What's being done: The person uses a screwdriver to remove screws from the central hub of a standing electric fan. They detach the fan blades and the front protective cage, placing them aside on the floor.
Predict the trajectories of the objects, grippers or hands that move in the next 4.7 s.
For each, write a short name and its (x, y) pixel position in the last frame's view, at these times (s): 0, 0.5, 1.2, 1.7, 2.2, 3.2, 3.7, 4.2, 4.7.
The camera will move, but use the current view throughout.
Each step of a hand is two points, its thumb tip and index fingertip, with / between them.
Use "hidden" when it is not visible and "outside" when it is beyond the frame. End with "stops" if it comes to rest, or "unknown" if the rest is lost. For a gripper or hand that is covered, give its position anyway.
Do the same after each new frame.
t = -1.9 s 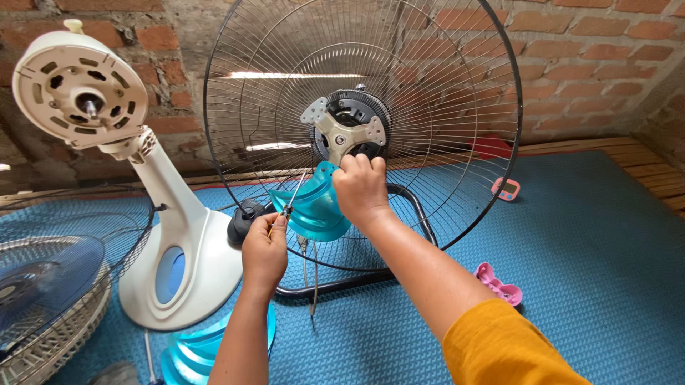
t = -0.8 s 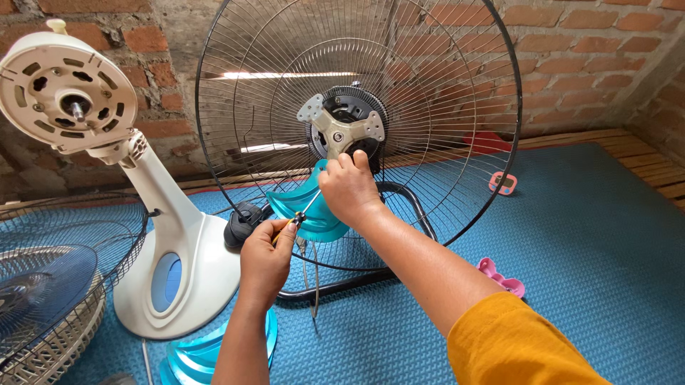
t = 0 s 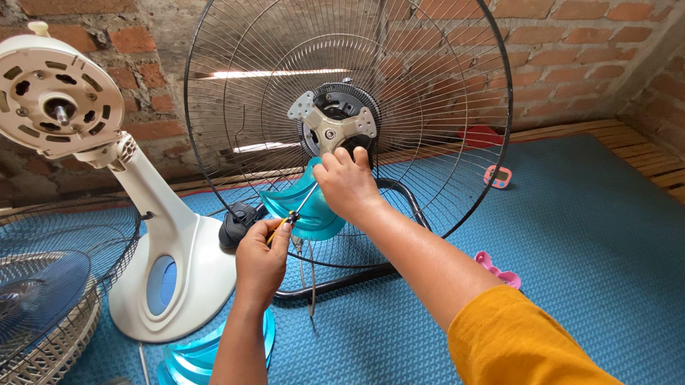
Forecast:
yellow and black screwdriver: (291, 218) (301, 222) (428, 235) (462, 256) (471, 268) (480, 255) (424, 230) (293, 207) (283, 203)
left hand: (288, 225)/(290, 225) (298, 231)/(295, 230) (424, 242)/(415, 240) (461, 261)/(450, 256) (470, 269)/(463, 268) (477, 264)/(468, 254) (416, 246)/(411, 233) (290, 224)/(281, 214) (278, 219)/(268, 212)
right hand: (330, 179)/(326, 179) (352, 189)/(350, 180) (476, 212)/(481, 208) (491, 254)/(492, 251) (481, 263)/(482, 261) (493, 234)/(499, 227) (490, 206)/(501, 194) (389, 174)/(396, 160) (327, 180)/(345, 174)

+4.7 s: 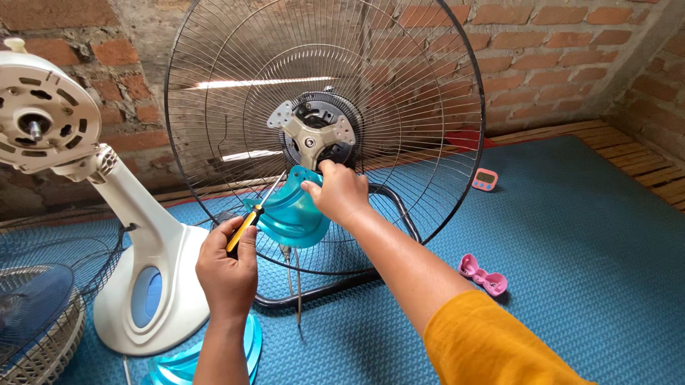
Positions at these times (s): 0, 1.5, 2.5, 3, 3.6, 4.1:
left hand: (250, 228)/(240, 221) (247, 213)/(238, 199) (244, 210)/(233, 198) (253, 206)/(231, 190) (248, 213)/(232, 204) (242, 216)/(244, 211)
right hand: (305, 187)/(323, 180) (314, 183)/(310, 171) stops

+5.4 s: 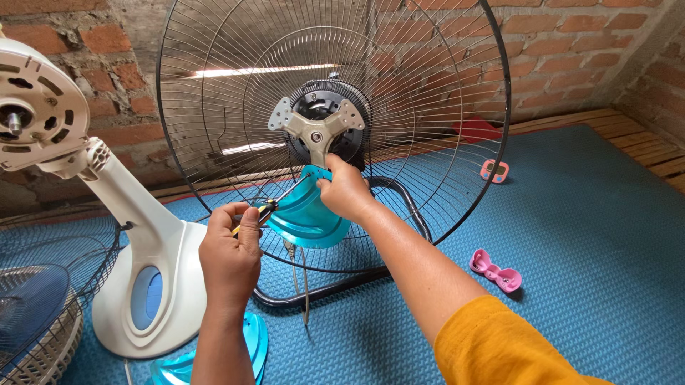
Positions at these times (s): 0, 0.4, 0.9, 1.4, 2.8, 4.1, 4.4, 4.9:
yellow and black screwdriver: (268, 207) (267, 208) (265, 202) (261, 195) (262, 199) (268, 208) (267, 209) (245, 215)
left hand: (255, 210)/(249, 209) (254, 211)/(248, 211) (258, 211)/(241, 210) (250, 208)/(227, 185) (249, 213)/(237, 206) (243, 209)/(247, 213) (243, 209)/(246, 212) (215, 218)/(219, 223)
right hand: (319, 183)/(319, 168) (319, 188)/(311, 161) (308, 167)/(308, 168) (307, 173)/(304, 175) (315, 175)/(310, 179) (312, 173)/(312, 179) (311, 172)/(309, 170) (324, 178)/(319, 174)

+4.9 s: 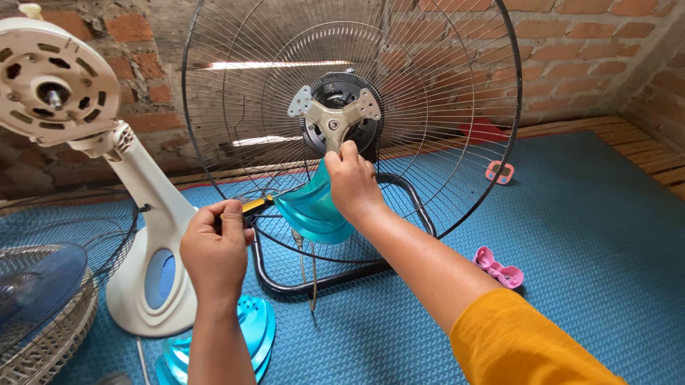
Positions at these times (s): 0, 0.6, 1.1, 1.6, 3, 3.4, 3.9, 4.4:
yellow and black screwdriver: (263, 201) (155, 285) (181, 284) (225, 258) (485, 249) (479, 259) (471, 259) (473, 260)
turquoise fan blade: (318, 209) (234, 299) (224, 321) (215, 329) stops
left hand: (236, 202)/(238, 207) (126, 292)/(125, 290) (156, 288)/(157, 285) (201, 266)/(201, 261) (479, 252)/(470, 241) (474, 262)/(465, 253) (465, 261)/(458, 253) (464, 262)/(461, 254)
right hand: (337, 170)/(333, 166) (266, 257)/(260, 250) (258, 273)/(253, 268) (301, 236)/(302, 228) (505, 248)/(506, 245) (495, 261)/(493, 261) (482, 258)/(481, 253) (487, 241)/(491, 233)

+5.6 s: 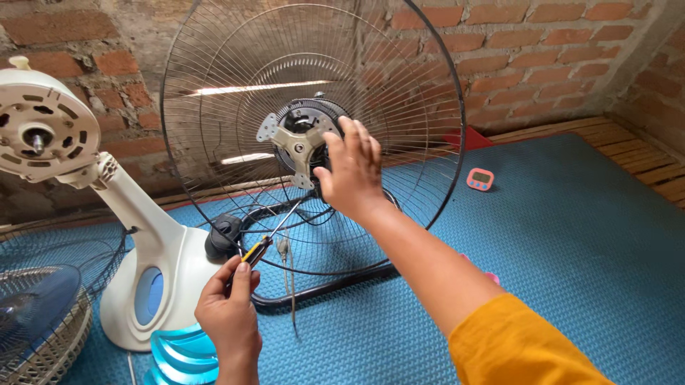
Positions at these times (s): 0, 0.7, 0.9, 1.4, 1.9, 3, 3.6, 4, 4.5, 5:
yellow and black screwdriver: (262, 245) (252, 247) (256, 247) (264, 243) (276, 236) (246, 207) (215, 151) (155, 208) (199, 293) (213, 269)
black electric fan with wire cage: (312, 139) (319, 141) (322, 139) (322, 138) (330, 137) (309, 139) (308, 147) (312, 142) (314, 130) (357, 127)
three-armed metal blade hub: (300, 148) (317, 148) (327, 146) (327, 144) (351, 141) (310, 151) (302, 157) (317, 149) (328, 127) (390, 129)
left hand: (242, 267)/(239, 258) (234, 267)/(232, 261) (239, 267)/(236, 261) (246, 264)/(242, 256) (262, 257)/(255, 247) (219, 216)/(208, 208) (226, 152)/(222, 142) (182, 193)/(153, 205) (208, 206)/(219, 218) (289, 198)/(286, 208)
right hand: (318, 170)/(328, 134) (312, 171)/(327, 143) (323, 166)/(338, 137) (317, 156)/(328, 133) (340, 154)/(347, 134) (301, 167)/(319, 148) (305, 169)/(309, 155) (323, 161)/(324, 147) (332, 139)/(330, 121) (396, 140)/(397, 120)

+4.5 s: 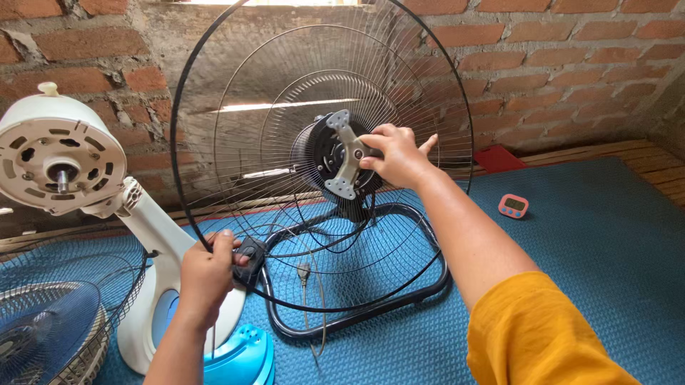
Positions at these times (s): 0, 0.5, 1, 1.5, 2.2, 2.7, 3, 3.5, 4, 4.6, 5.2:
yellow and black screwdriver: (214, 326) (231, 300) (247, 275) (263, 250) (323, 193) (366, 187) (357, 189) (368, 172) (364, 212) (350, 182) (350, 207)
black electric fan with wire cage: (342, 155) (389, 154) (386, 157) (386, 161) (374, 167) (371, 168) (372, 166) (372, 171) stops
three-armed metal blade hub: (358, 153) (422, 156) (417, 158) (416, 162) (398, 170) (392, 174) (384, 174) (379, 179) (378, 182) (376, 178) (372, 180)
left hand: (228, 232)/(238, 243) (315, 229)/(310, 239) (303, 239)/(301, 253) (292, 249)/(275, 233) (333, 176)/(329, 161) (385, 191)/(376, 192) (376, 190)/(368, 193) (369, 175)/(368, 139) (382, 210)/(360, 206) (360, 186)/(348, 155) (364, 210)/(346, 201)
right hand: (361, 165)/(359, 145) (428, 167)/(428, 145) (393, 167)/(423, 155) (390, 177)/(416, 152) (394, 182)/(387, 170) (386, 186)/(384, 176) (385, 187)/(425, 148) (391, 176)/(407, 155) (380, 177)/(381, 174) (377, 178)/(372, 173) (379, 177)/(350, 157)

